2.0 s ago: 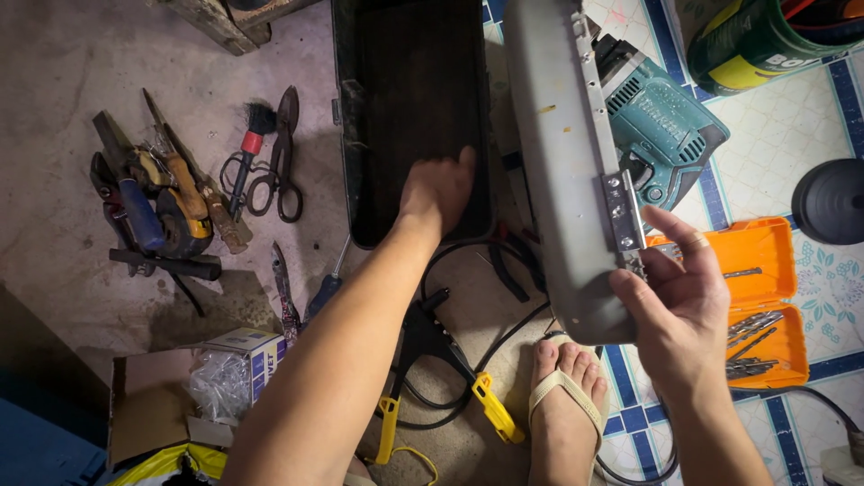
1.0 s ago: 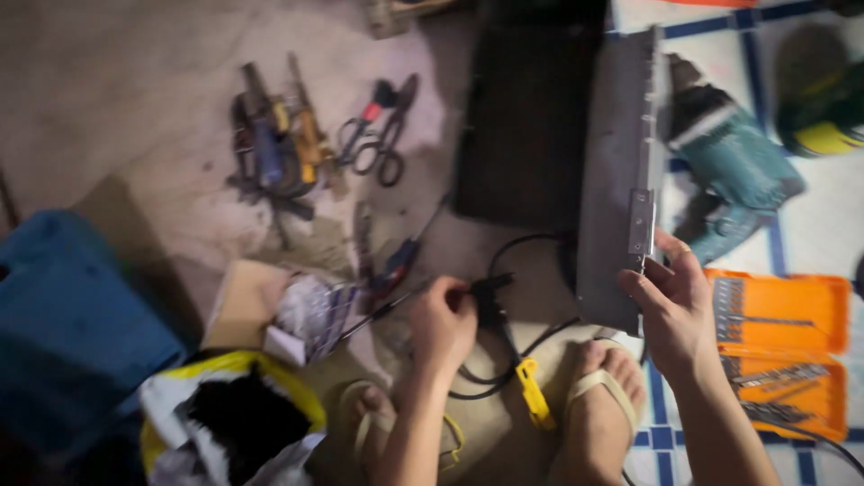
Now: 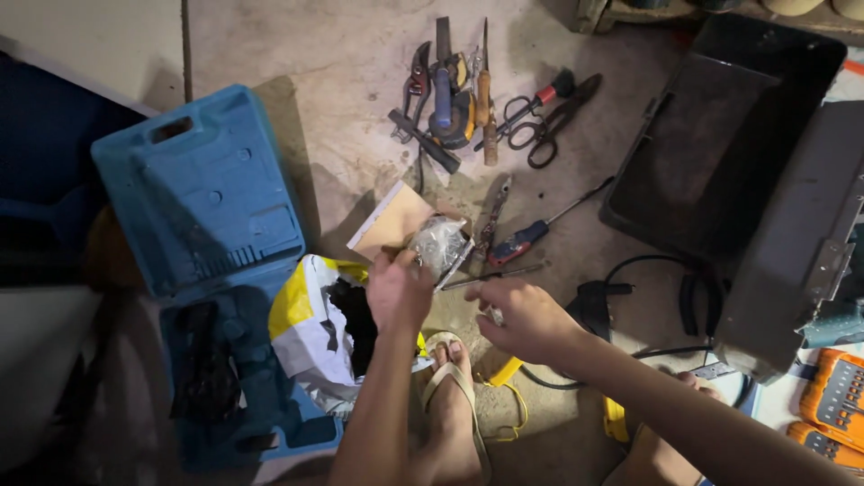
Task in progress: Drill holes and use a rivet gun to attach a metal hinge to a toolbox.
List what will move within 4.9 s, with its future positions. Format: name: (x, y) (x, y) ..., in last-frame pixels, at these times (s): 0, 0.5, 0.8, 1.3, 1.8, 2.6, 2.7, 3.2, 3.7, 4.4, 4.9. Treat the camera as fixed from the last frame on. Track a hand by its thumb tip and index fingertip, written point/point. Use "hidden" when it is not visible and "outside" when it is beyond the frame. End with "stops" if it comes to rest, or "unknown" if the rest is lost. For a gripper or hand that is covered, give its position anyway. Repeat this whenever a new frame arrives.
yellow-handled rivet gun: (583, 331) (583, 331) (583, 331) (583, 331) (583, 331) (564, 336) (562, 337) (549, 374) (657, 375) (705, 380) (658, 379)
silver blind rivet: hidden hidden hidden hidden (592, 298) (616, 342) (621, 337) (615, 320) (788, 311) (831, 313) (781, 306)
left hand: (414, 263)/(410, 253) (417, 258)/(410, 258) (411, 263)/(399, 257) (417, 264)/(413, 261) (587, 322)/(591, 322) (605, 327)/(567, 288) (599, 328)/(562, 293) (589, 357)/(569, 353) (730, 365)/(698, 362) (801, 372)/(751, 365) (812, 384)/(792, 358)
right hand: (481, 319)/(471, 294) (523, 336)/(517, 315) (522, 337)/(520, 315) (537, 337)/(530, 317) (606, 304)/(596, 299) (640, 349)/(632, 341) (637, 344)/(631, 336) (633, 320)/(627, 315) (840, 321)/(842, 307) (836, 399)/(801, 345) (704, 437)/(702, 464)

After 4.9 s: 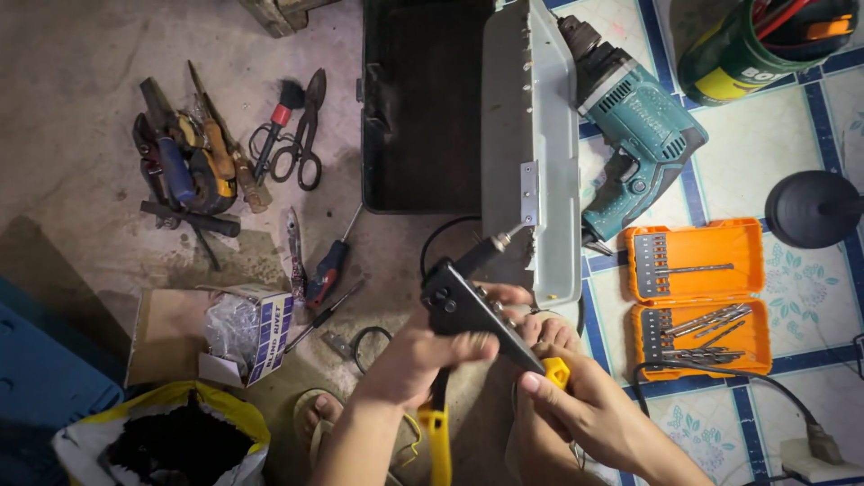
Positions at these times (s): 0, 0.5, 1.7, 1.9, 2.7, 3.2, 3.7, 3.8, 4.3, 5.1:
yellow-handled rivet gun: (479, 340) (461, 305) (471, 297) (483, 312) (470, 299) (477, 314) (487, 308) (494, 311) (494, 319) (469, 308)
silver blind rivet: (513, 232) (499, 200) hidden hidden hidden hidden hidden hidden hidden hidden
left hand: (501, 338)/(507, 300) (470, 293)/(493, 276) (503, 232)/(492, 263) (514, 236)/(498, 268) (420, 361)/(418, 345) (453, 401)/(469, 380) (470, 402)/(496, 368) (471, 403)/(489, 379) (492, 386)/(496, 341) (427, 342)/(408, 356)
right hand: (527, 378)/(542, 399) (501, 369)/(520, 367) (533, 325)/(531, 320) (459, 429)/(454, 381) (460, 402)/(446, 383) (487, 363)/(458, 366) (499, 358)/(466, 331) (496, 352)/(471, 326) (458, 353)/(462, 331) (477, 375)/(466, 366)

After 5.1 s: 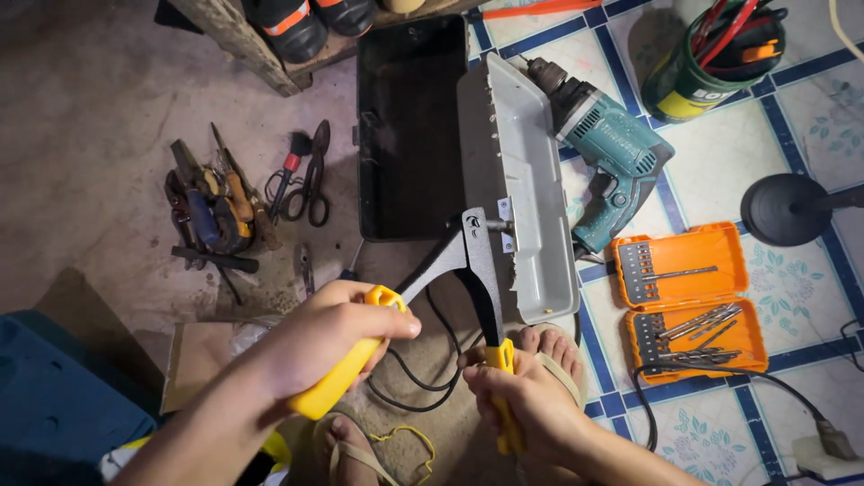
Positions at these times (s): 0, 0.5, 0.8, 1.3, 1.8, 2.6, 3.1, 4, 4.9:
yellow-handled rivet gun: (445, 290) (464, 304) (470, 310) (484, 315) (484, 304) (471, 320) (456, 304) (501, 311) (473, 307)
left hand: (416, 328)/(402, 343) (452, 360)/(474, 361) (463, 374)/(489, 368) (474, 376)/(517, 350) (487, 369)/(507, 380) (461, 361)/(483, 341) (426, 325)/(429, 329) (498, 387)/(521, 387) (462, 352)/(469, 325)
right hand: (472, 366)/(463, 361) (480, 334)/(453, 351) (483, 339)/(460, 366) (502, 328)/(497, 343) (444, 322)/(496, 316) (484, 362)/(488, 325) (486, 372)/(489, 333) (453, 341)/(508, 348) (501, 336)/(504, 327)

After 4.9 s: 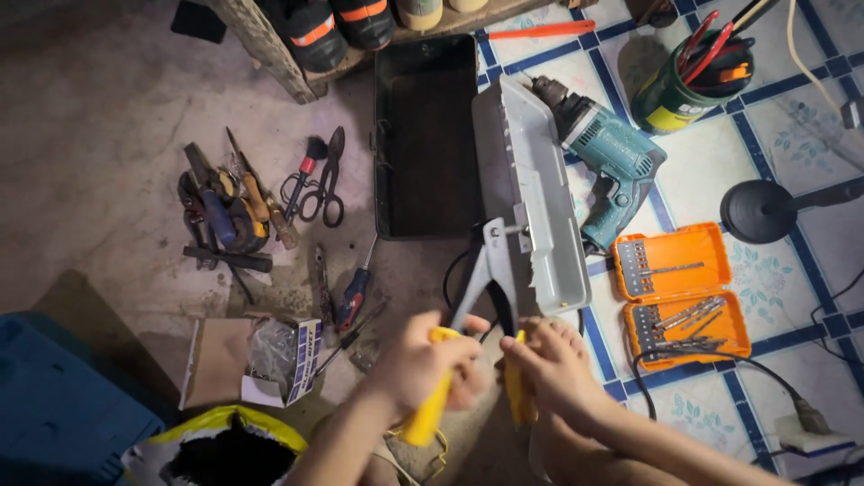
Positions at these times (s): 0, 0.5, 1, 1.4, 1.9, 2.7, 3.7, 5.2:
gray toolbox lid: (532, 196) (532, 196) (532, 196) (532, 196) (532, 196) (532, 196) (514, 209) (478, 210)
yellow-handled rivet gun: (479, 311) (477, 319) (498, 334) (494, 313) (427, 320) (368, 328) (401, 350) (401, 350)
silver metal hinge: (522, 228) (522, 228) (522, 228) (522, 228) (522, 228) (522, 228) (494, 255) (614, 253)
left hand: (474, 349)/(477, 326) (486, 346)/(478, 334) (502, 396)/(522, 400) (505, 355)/(513, 337) (441, 354)/(453, 320) (363, 422)/(382, 336) (437, 316)/(418, 299) (363, 224)/(389, 235)
right hand: (503, 338)/(503, 331) (497, 335)/(489, 345) (463, 350)/(513, 365) (470, 319)/(493, 337) (504, 297)/(520, 284) (418, 341)/(431, 337) (492, 295)/(498, 271) (554, 267)/(536, 258)

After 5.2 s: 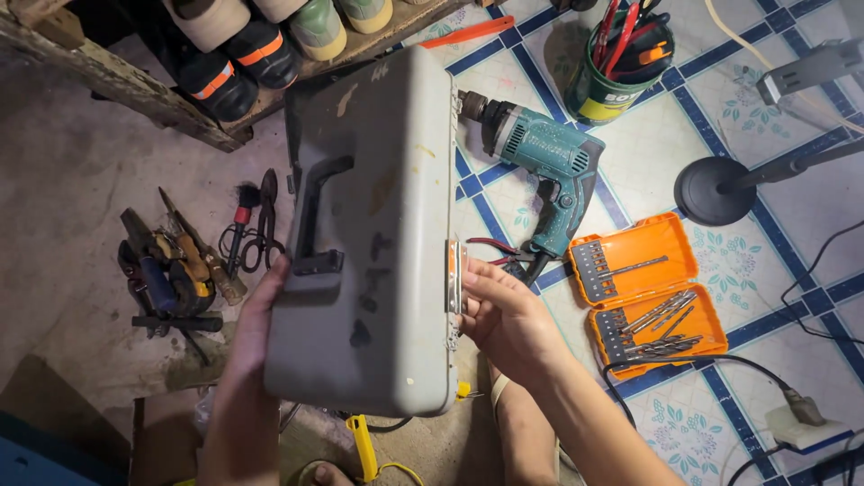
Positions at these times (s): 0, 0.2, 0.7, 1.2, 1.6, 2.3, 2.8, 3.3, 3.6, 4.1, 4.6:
gray toolbox lid: (365, 232) (358, 222) (339, 181) (334, 144) (352, 154) (373, 147) (363, 151) (349, 160) (346, 153) (354, 147) (324, 157)
black toolbox base: (300, 115) (300, 115) (300, 115) (300, 115) (300, 115) (300, 115) (300, 115) (300, 115) (300, 115) (300, 115) (407, 159)
silver metal hinge: (455, 275) (455, 263) (420, 194) (418, 167) (431, 173) (421, 198) (422, 194) (413, 203) (401, 207) (408, 203) (397, 207)
left hand: (278, 259)/(315, 261) (266, 254)/(301, 258) (258, 227)/(294, 236) (252, 188)/(277, 194) (269, 201)/(279, 205) (355, 204)/(286, 155) (314, 174)/(272, 164) (287, 166)/(281, 185) (297, 169)/(282, 176) (301, 174)/(282, 176) (283, 162)/(257, 156)
right hand: (471, 273)/(453, 265) (455, 266)/(448, 258) (417, 219)/(411, 216) (417, 196)/(414, 195) (419, 202)/(417, 195) (398, 225)/(397, 218) (388, 226)/(395, 213) (389, 230)/(388, 219) (384, 230)/(387, 219) (387, 232)/(386, 228) (384, 220)/(388, 216)

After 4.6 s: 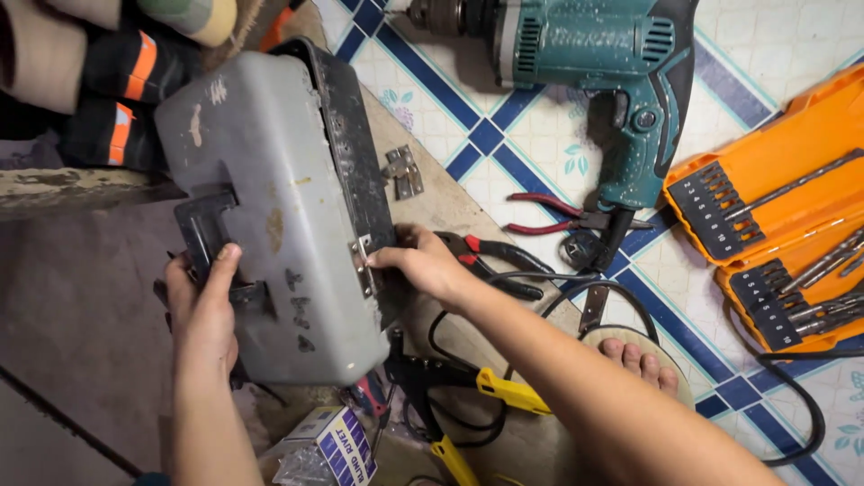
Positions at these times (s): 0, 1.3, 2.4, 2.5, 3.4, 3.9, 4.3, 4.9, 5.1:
gray toolbox lid: (270, 220) (228, 267) (251, 239) (242, 243) (250, 251) (258, 236) (241, 238) (246, 241) (255, 238)
black toolbox base: (362, 182) (275, 230) (323, 187) (313, 188) (296, 203) (288, 185) (295, 181) (309, 195) (313, 194)
silver metal hinge: (363, 266) (285, 297) (333, 270) (325, 274) (319, 286) (338, 264) (328, 264) (329, 273) (341, 270)
left hand: (228, 252)/(207, 249) (209, 246)/(172, 203) (182, 244)/(191, 234) (169, 246)/(176, 237) (185, 231)/(200, 227) (172, 229)/(190, 235) (172, 216)/(172, 235) (177, 215)/(168, 230) (193, 214)/(183, 220)
right hand: (375, 260)/(391, 235) (322, 272)/(328, 178) (259, 236)/(303, 154) (253, 239)/(300, 153) (233, 258)/(295, 156) (260, 235)/(320, 148) (273, 234)/(327, 155) (281, 240)/(328, 163) (297, 234)/(345, 160)

